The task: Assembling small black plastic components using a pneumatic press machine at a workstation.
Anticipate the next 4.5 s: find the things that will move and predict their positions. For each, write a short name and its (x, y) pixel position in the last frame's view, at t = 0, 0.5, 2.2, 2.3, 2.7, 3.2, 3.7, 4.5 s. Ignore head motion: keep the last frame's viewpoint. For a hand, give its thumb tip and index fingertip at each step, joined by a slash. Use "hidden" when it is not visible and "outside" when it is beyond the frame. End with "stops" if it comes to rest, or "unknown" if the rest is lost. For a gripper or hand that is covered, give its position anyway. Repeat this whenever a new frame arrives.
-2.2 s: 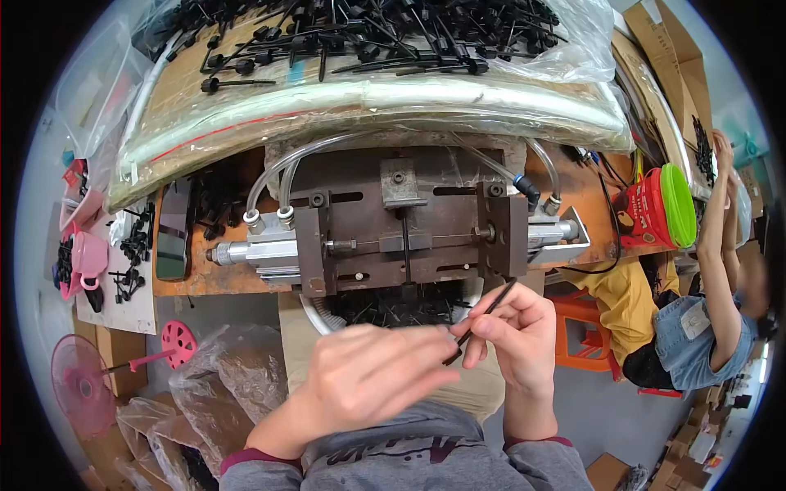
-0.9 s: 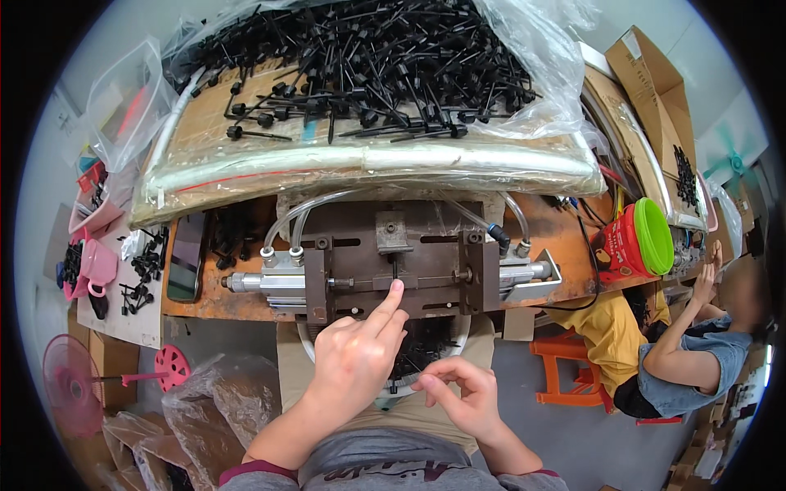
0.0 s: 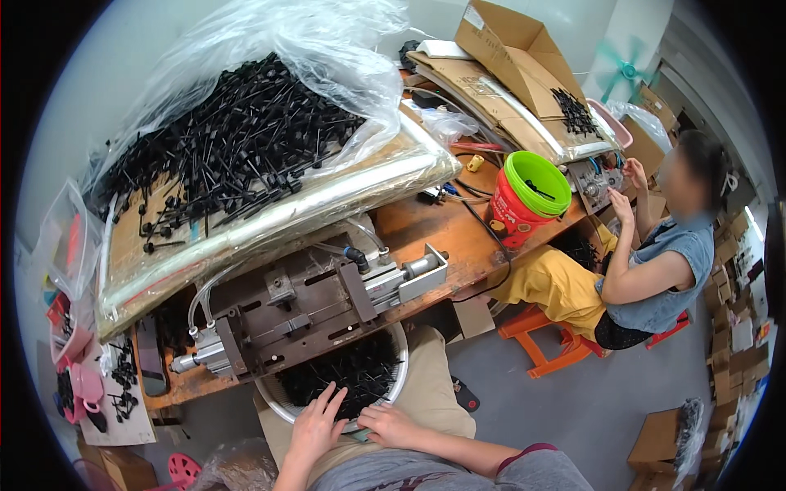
black plastic stem with knob: hidden hidden hidden hidden hidden hidden (325, 193) (304, 375)
black plastic stem with knob: hidden hidden hidden hidden hidden hidden (343, 144) (362, 326)
left hand: (346, 424)/(344, 392) (315, 427)/(294, 405) (320, 433)/(294, 414) (321, 433)/(295, 414) (337, 429)/(313, 412) (339, 430)/(316, 410) (345, 402)/(338, 373) (320, 392)/(313, 345)
right hand: (370, 437)/(361, 425) (364, 430)/(358, 422) (255, 215)/(270, 177) (253, 216)/(268, 176) (268, 209)/(276, 186) (281, 204)/(277, 195) (324, 185)/(319, 175) (333, 378)/(330, 341)

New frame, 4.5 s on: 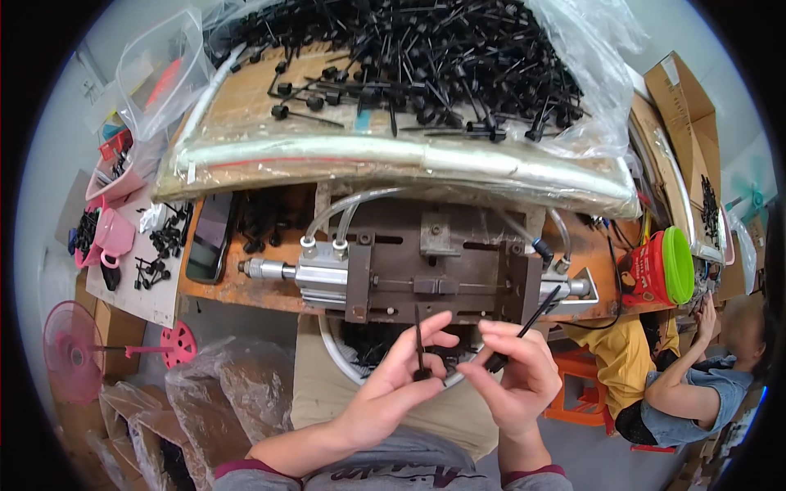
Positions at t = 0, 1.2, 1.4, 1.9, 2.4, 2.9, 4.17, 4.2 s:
black plastic stem with knob: (420, 349) (388, 324) (387, 320) (417, 287) (437, 278) (437, 273) hidden hidden
black plastic stem with knob: (522, 331) (437, 276) (435, 276) hidden hidden hidden hidden hidden
black plastic stem with knob: (464, 134) (464, 134) (464, 134) (464, 134) (473, 139) (468, 145) (437, 276) (437, 277)
black plastic stem with knob: (442, 128) (442, 128) (442, 128) (442, 128) (441, 135) (457, 139) (485, 357) (485, 357)
left hand: (433, 376)/(443, 319) (393, 380)/(390, 346) (394, 374)/(391, 345) (419, 361)/(421, 336) (431, 342)/(434, 324) stops
right hand: (456, 367)/(483, 332) (430, 337)/(431, 322) (434, 338)/(432, 322) (453, 309)/(478, 271) (475, 145)/(475, 126) (497, 159)/(490, 144) (484, 356)/(479, 344) (484, 355)/(479, 344)

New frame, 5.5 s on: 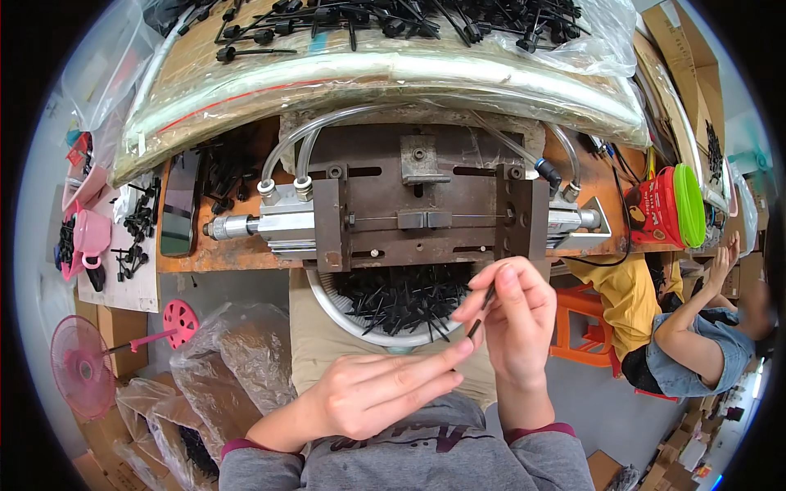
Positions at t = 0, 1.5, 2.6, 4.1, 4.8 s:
black plastic stem with knob: (478, 319) (475, 309) (426, 211) hidden hidden
black plastic stem with knob: hidden hidden (495, 44) (461, 250) (428, 208)
black plastic stem with knob: hidden hidden (508, 46) (479, 239) (554, 253)
left hand: (432, 395)/(448, 370) (437, 373)/(449, 355) (422, 288)/(423, 273) (445, 350)/(445, 310) (423, 286)/(427, 266)
right hand: (510, 268)/(476, 280) (483, 291)/(459, 295) (523, 52)/(504, 35) (463, 283)/(448, 265) (493, 285)/(522, 254)

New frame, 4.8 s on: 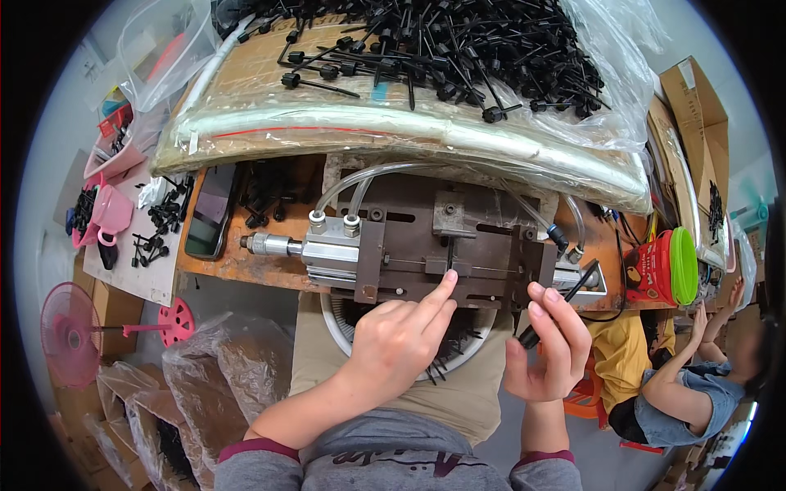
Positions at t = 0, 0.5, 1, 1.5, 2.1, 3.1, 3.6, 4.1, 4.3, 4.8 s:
black plastic stem with knob: (451, 257) (451, 255) (435, 320) (423, 349) (393, 354) (355, 353) (117, 215) (141, 240) (135, 253) hidden
black plastic stem with knob: (556, 306) (482, 304) (451, 267) (449, 256) hidden hidden hidden hidden hidden hidden
left hand: (437, 324)/(443, 307) (434, 323)/(443, 307) (407, 373)/(417, 356) (397, 390)/(407, 378) (405, 378)/(415, 342) (326, 341)/(328, 308) (131, 228)/(129, 219) (160, 233)/(155, 232) (174, 226)/(167, 226) (156, 234)/(130, 219)
right hand: (501, 329)/(530, 304) (465, 341)/(468, 323) (453, 337)/(455, 315) (444, 321)/(449, 304) (472, 110)/(489, 110) (411, 409)/(431, 394) (432, 375)/(429, 366) (420, 377)/(414, 367) (415, 377)/(409, 368) (482, 335)/(493, 312)

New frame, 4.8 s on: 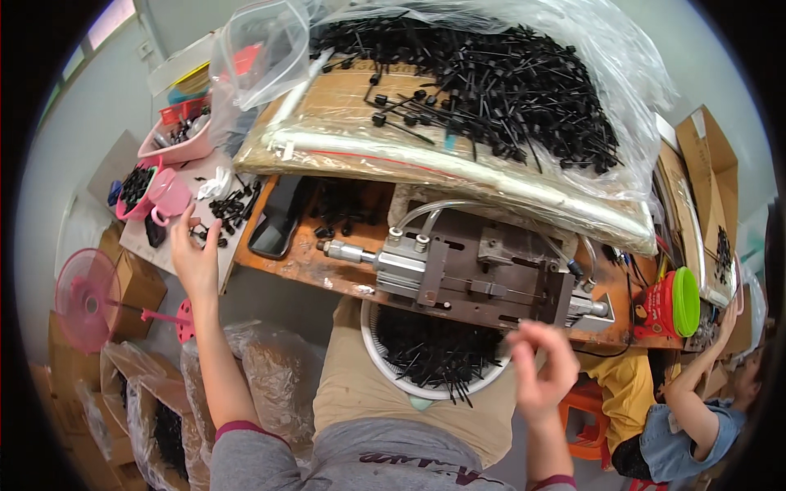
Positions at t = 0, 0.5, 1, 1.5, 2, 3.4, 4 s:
black plastic stem with knob: hidden hidden (522, 134) (534, 125) (504, 268) (486, 279) hidden
black plastic stem with knob: hidden hidden (524, 134) (555, 121) (537, 252) (523, 342) (548, 318)
black plastic stem with knob: hidden hidden (527, 134) (583, 112) (577, 222) (560, 331) (573, 325)
left hand: (216, 226)/(193, 205) (383, 349)/(371, 331) (409, 362)/(408, 345) (416, 365)/(417, 344) (453, 354)/(454, 292) (474, 343)/(481, 320) (478, 398)/(488, 370)
right hand: (510, 343)/(520, 322) (486, 131)/(510, 94) (520, 150)/(521, 119) (547, 114)/(549, 114) (529, 235)/(527, 231) (550, 329)/(551, 325) (564, 323)/(564, 313)

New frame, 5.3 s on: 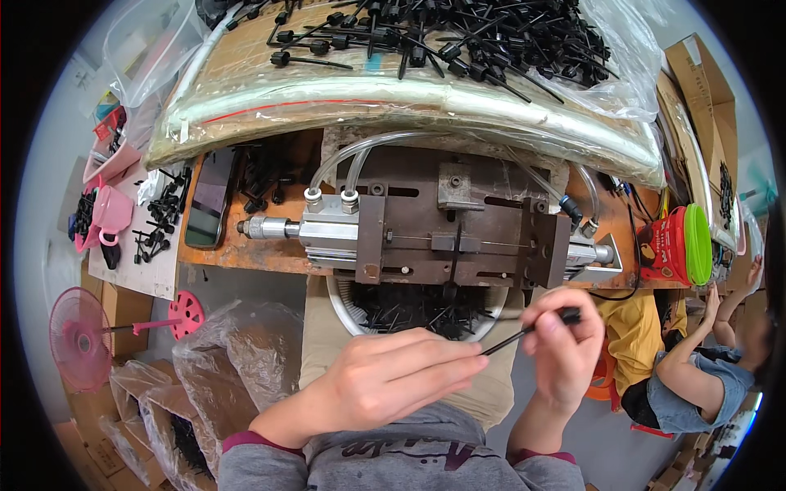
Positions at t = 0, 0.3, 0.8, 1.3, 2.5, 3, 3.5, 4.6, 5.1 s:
black plastic stem with knob: (454, 260) (455, 245) (458, 233) (454, 298) hidden hidden hidden hidden hidden
black plastic stem with knob: (533, 329) (579, 290) (538, 312) (474, 281) hidden hidden hidden hidden hidden
bunch of black plastic stems: hidden hidden hidden hidden (487, 57) (474, 59) (475, 64) (483, 25) (585, 8)
left hand: (459, 381)/(477, 353) (444, 319)/(450, 297) (449, 304)/(453, 286) (441, 352)/(449, 331) (440, 397)/(440, 371) unknown
right hand: (545, 315)/(548, 298) (594, 326)/(583, 275) (512, 354)/(539, 320) (474, 331)/(476, 313) (497, 69)/(481, 9) (499, 73)/(466, 38) (506, 82)/(470, 50) (488, 54)/(488, 31) outside/(538, 11)

